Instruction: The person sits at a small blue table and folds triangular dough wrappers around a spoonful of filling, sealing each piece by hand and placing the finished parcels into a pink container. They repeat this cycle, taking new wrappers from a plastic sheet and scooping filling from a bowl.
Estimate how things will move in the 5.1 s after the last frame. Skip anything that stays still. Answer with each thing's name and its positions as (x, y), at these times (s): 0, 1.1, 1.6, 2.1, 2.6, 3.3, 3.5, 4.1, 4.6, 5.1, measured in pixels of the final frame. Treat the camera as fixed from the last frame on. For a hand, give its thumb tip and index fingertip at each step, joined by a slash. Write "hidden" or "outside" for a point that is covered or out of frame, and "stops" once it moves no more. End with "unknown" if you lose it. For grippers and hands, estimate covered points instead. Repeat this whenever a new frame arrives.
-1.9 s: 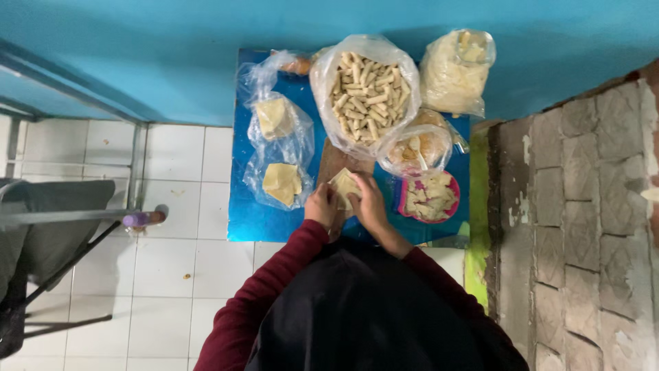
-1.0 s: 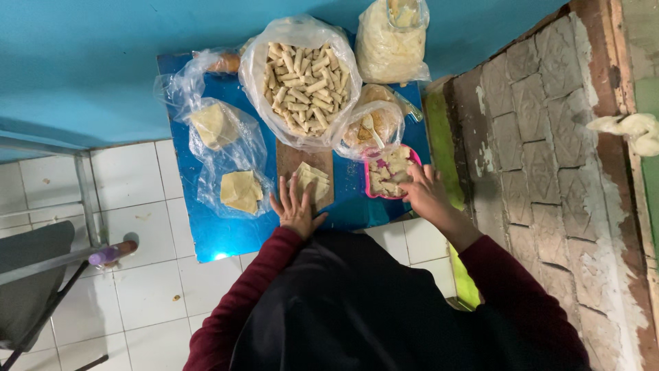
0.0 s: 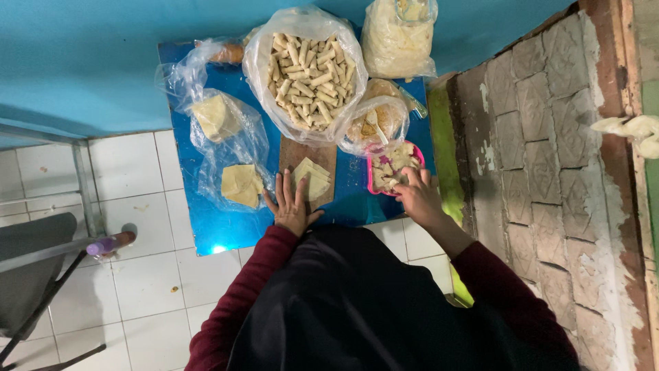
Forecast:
left hand: (324, 215)/(303, 178) (295, 192)/(278, 170) (294, 194)/(278, 170) (293, 194)/(276, 169) (292, 194)/(276, 169) (291, 194)/(274, 169) (292, 195)/(274, 169) (290, 197)/(273, 171) stops
right hand: (397, 198)/(398, 194) (324, 183)/(307, 164) (325, 179)/(307, 158) (321, 182)/(300, 162) (325, 189)/(303, 168) (319, 177)/(296, 159) (324, 179)/(303, 158) (325, 205)/(299, 186) (320, 207)/(295, 194) (343, 176)/(349, 164)

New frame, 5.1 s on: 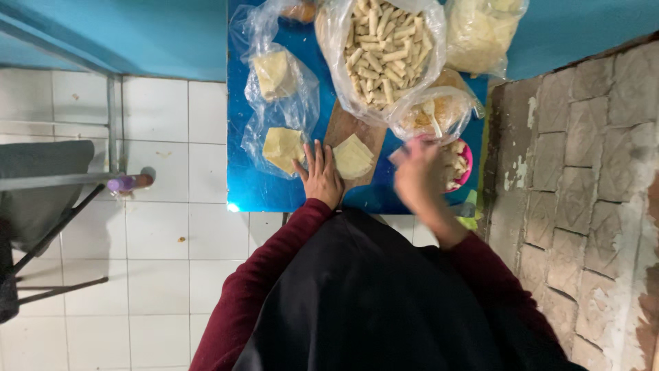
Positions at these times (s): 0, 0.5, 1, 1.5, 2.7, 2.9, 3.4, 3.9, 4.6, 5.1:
white plastic spoon: (431, 114) (445, 108) (442, 115) (377, 156) (441, 124) stops
left hand: (335, 171)/(327, 145) (340, 160)/(332, 138) (338, 174)/(334, 166) (342, 168)/(334, 164) (352, 167)/(354, 151) (349, 167)/(352, 151) (351, 175)/(353, 163) (353, 167)/(350, 163) (351, 160)/(347, 160) (351, 163)/(344, 156)
right hand: (399, 159)/(408, 149) (447, 110)/(447, 101) (463, 113)/(459, 112) (399, 157)/(393, 153) (369, 164)/(372, 161) (368, 165)/(372, 161) (371, 169)/(365, 164) (367, 166)/(367, 161) (357, 170)/(365, 161) (359, 157)/(365, 155)

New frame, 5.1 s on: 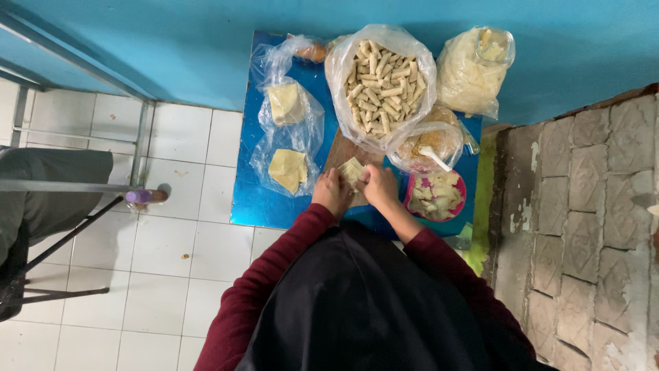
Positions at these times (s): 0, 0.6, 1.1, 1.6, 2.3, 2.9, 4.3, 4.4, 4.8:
left hand: (348, 186)/(341, 180) (349, 188)/(347, 180) (348, 192)/(346, 180) (347, 187)/(344, 179) (342, 186)/(341, 169) (363, 189)/(362, 174) (343, 192)/(339, 187) (341, 190)/(339, 184) (339, 187)/(336, 180)
right hand: (356, 182)/(362, 180) (360, 181)/(359, 180) (358, 184)/(358, 180) (359, 179)/(357, 173) (363, 182)/(356, 168) (374, 184)/(370, 168) (459, 147)/(457, 148) stops

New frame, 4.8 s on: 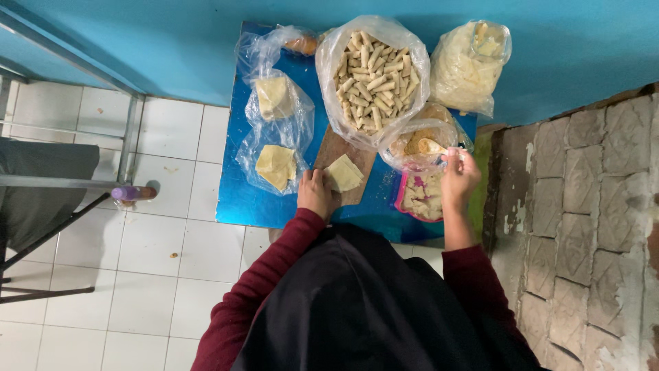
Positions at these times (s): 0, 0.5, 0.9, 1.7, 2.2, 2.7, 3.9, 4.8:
white plastic spoon: (433, 147) (435, 145) (412, 158) (408, 168) (423, 144) stops
left hand: (328, 184)/(325, 176) (329, 180)/(324, 177) (328, 178)/(326, 177) (332, 180)/(330, 167) (338, 179)/(339, 166) stops
right hand: (450, 147)/(450, 146) (452, 148)/(450, 145) (436, 159)/(432, 159) (409, 175)/(408, 174) (358, 181)/(364, 177) (350, 179)/(354, 175) (351, 175)/(350, 173) (344, 180)/(345, 175)

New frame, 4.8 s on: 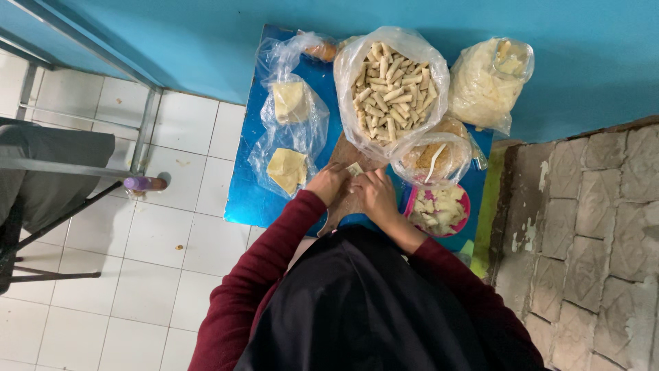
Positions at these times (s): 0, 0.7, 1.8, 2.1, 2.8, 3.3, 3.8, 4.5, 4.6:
white plastic spoon: (435, 160) (435, 160) (435, 160) (435, 160) (448, 154) (442, 163) (364, 176) (434, 165) (443, 165)
pale yellow dough wrapper: (353, 175) (353, 176) (378, 183) hidden hidden hidden hidden hidden hidden
left hand: (345, 188)/(348, 179) (344, 178)/(349, 173) (375, 178)/(376, 173) (393, 120)/(384, 84) (338, 181)/(337, 169) (342, 178)/(339, 172) (336, 174)/(334, 165) (341, 177)/(342, 161) (344, 179)/(345, 161)
right hand: (353, 189)/(354, 184) (358, 179)/(358, 176) (407, 187)/(408, 178) (430, 186)/(421, 173) (444, 152)/(446, 149) (461, 162)/(457, 162) (377, 178)/(376, 175) (449, 176)/(448, 171) (449, 175)/(459, 165)

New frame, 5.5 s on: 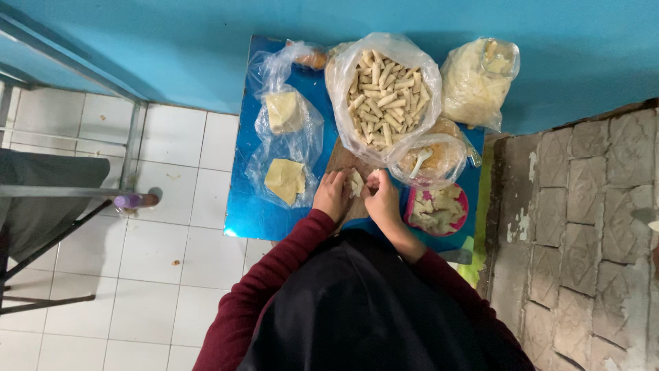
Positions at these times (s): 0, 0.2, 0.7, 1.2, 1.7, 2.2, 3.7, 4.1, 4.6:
pale yellow dough wrapper: (356, 182) (355, 182) (353, 178) (354, 175) (355, 174) (356, 174) hidden hidden (353, 167)
left hand: (347, 188)/(348, 172) (348, 190)/(349, 179) (345, 195)/(349, 180) (348, 179)/(349, 167) (348, 185)/(348, 178) (349, 179)/(353, 165) (350, 178)/(354, 163) (352, 175)/(354, 162) (345, 197)/(343, 179)
right hand: (364, 186)/(370, 177) (360, 183)/(366, 176) (357, 191)/(355, 187) (355, 179)/(357, 180) (361, 189)/(356, 182) (361, 173)/(357, 172) (362, 167)/(358, 164) (359, 174)/(359, 167) (358, 168)/(354, 157)

